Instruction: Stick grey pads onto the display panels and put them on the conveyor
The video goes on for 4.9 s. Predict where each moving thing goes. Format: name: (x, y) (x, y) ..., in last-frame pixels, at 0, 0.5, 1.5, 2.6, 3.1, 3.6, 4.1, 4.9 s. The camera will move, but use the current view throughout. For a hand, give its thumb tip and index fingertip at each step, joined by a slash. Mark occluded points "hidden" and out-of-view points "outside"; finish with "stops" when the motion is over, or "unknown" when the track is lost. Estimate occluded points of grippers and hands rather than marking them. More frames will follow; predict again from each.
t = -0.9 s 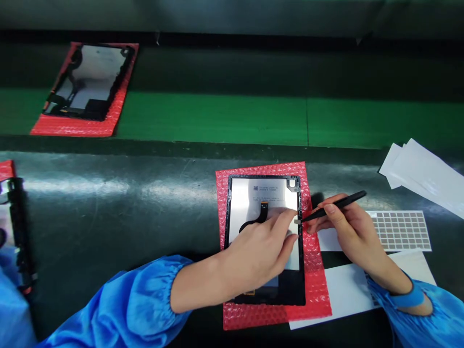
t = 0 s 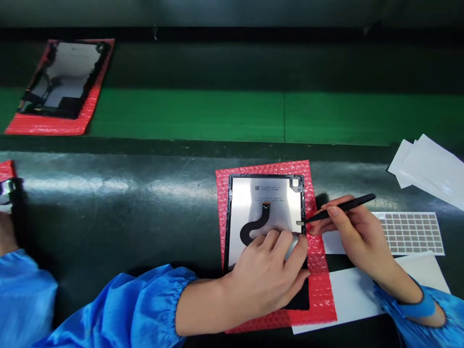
black tweezers: (341, 208) (341, 206) (368, 209) (428, 271) (439, 271) (318, 229) (260, 208) (262, 207)
small grey pad: hidden hidden hidden hidden (383, 278) (272, 236) (232, 216) (234, 215)
left hand: (304, 271)/(302, 239) (304, 269)/(303, 231) (305, 267)/(300, 224) outside/(357, 294) outside/(357, 294) (301, 313)/(299, 267) (277, 290)/(273, 254) (262, 290)/(265, 260)
right hand: (329, 207)/(325, 210) (329, 206)/(324, 210) (363, 206)/(350, 208) (404, 271)/(391, 272) (428, 269)/(416, 271) (300, 225)/(305, 230) (240, 201)/(251, 210) (242, 205)/(251, 211)

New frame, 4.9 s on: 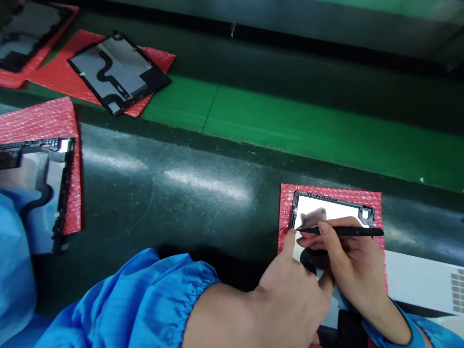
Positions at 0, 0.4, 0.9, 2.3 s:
black tweezers: (341, 231) (345, 228) outside outside
display panel with flex cable: (330, 259) (330, 259) (327, 275) (395, 67)
red bubble wrap bag: (331, 261) (331, 261) (332, 285) (390, 84)
left hand: (313, 317)/(314, 283) (312, 339)/(315, 270) (284, 241)/(274, 244) (448, 112)/(440, 84)
right hand: (319, 225)/(317, 230) (324, 219)/(321, 225) (459, 278)/(433, 268) outside/(457, 279)

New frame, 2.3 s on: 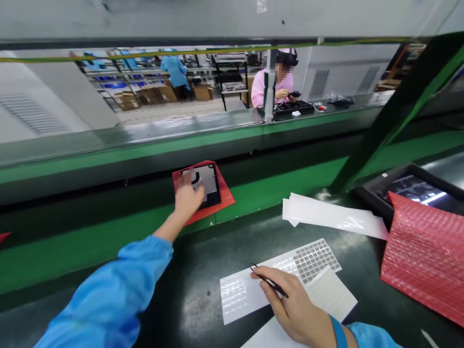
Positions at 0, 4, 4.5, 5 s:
black tweezers: (270, 281) (369, 286) stops
left hand: (226, 193)/(222, 183) outside/(445, 328) outside/(446, 328) outside/(458, 340)

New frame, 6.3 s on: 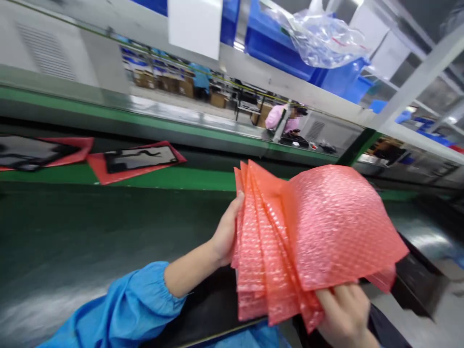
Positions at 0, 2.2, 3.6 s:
stack of red bubble wrap bags: (308, 242) (229, 264) (208, 262)
left hand: (250, 193)/(270, 207) (221, 237)/(216, 214) (225, 184)/(213, 181)

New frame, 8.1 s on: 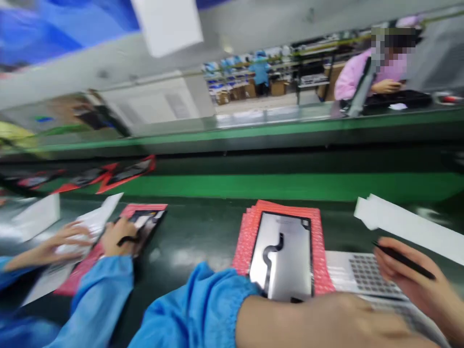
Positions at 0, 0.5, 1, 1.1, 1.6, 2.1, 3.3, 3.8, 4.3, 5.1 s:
black tweezers: (405, 260) (390, 254) (383, 251) (383, 250) (366, 241) (338, 243) (338, 243) (389, 256) (416, 308) (411, 299)
left hand: outside outside/(347, 286) (363, 344)/(348, 286) (362, 344)/(348, 286) (334, 309)/(325, 288) (312, 289)/(310, 261) (310, 283)/(311, 255) (308, 283)/(311, 253) (309, 277)/(312, 251) (262, 236)/(265, 211)
right hand: (386, 254)/(381, 250) (369, 252)/(368, 256) (365, 249)/(364, 255) (365, 247)/(364, 253) (354, 235)/(353, 242) (326, 240)/(325, 244) (325, 239)/(324, 244) (373, 254)/(371, 258) (390, 303)/(391, 312) (392, 294)/(394, 308)

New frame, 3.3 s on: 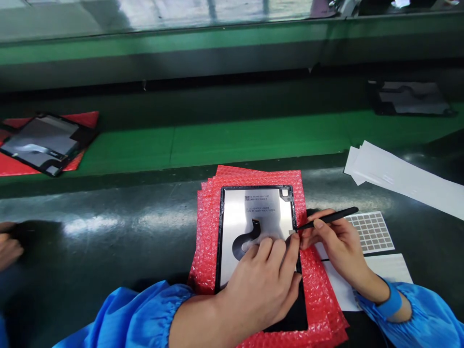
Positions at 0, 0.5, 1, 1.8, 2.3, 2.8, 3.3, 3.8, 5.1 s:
black tweezers: (327, 218) (401, 240) (394, 265) (395, 262) (291, 246) (253, 229) (257, 225) (254, 224) (334, 227)
red bubble wrap bag: (262, 259) (262, 259) (262, 259) (262, 259) (262, 259) (262, 259) (262, 259) (262, 259) (266, 281)
display panel with flex cable: (260, 253) (260, 253) (260, 253) (260, 253) (260, 253) (260, 253) (260, 253) (260, 253) (264, 281)
small grey pad: hidden hidden hidden (356, 275) (244, 259) (221, 245) (224, 243) (224, 241) hidden
left hand: (295, 273)/(294, 235) (292, 269)/(294, 233) (295, 267)/(295, 232) (228, 228)/(226, 194) (221, 237)/(222, 207) (221, 239)/(224, 209) (221, 239)/(224, 208) (225, 239)/(224, 209) (234, 258)/(227, 240)
right hand: (314, 219)/(309, 220) (384, 242)/(371, 238) (373, 268)/(366, 266) (379, 262)/(373, 267) (270, 249)/(269, 249) (231, 234)/(241, 234) (235, 230)/(242, 230) (232, 231)/(241, 230) (320, 226)/(311, 221)

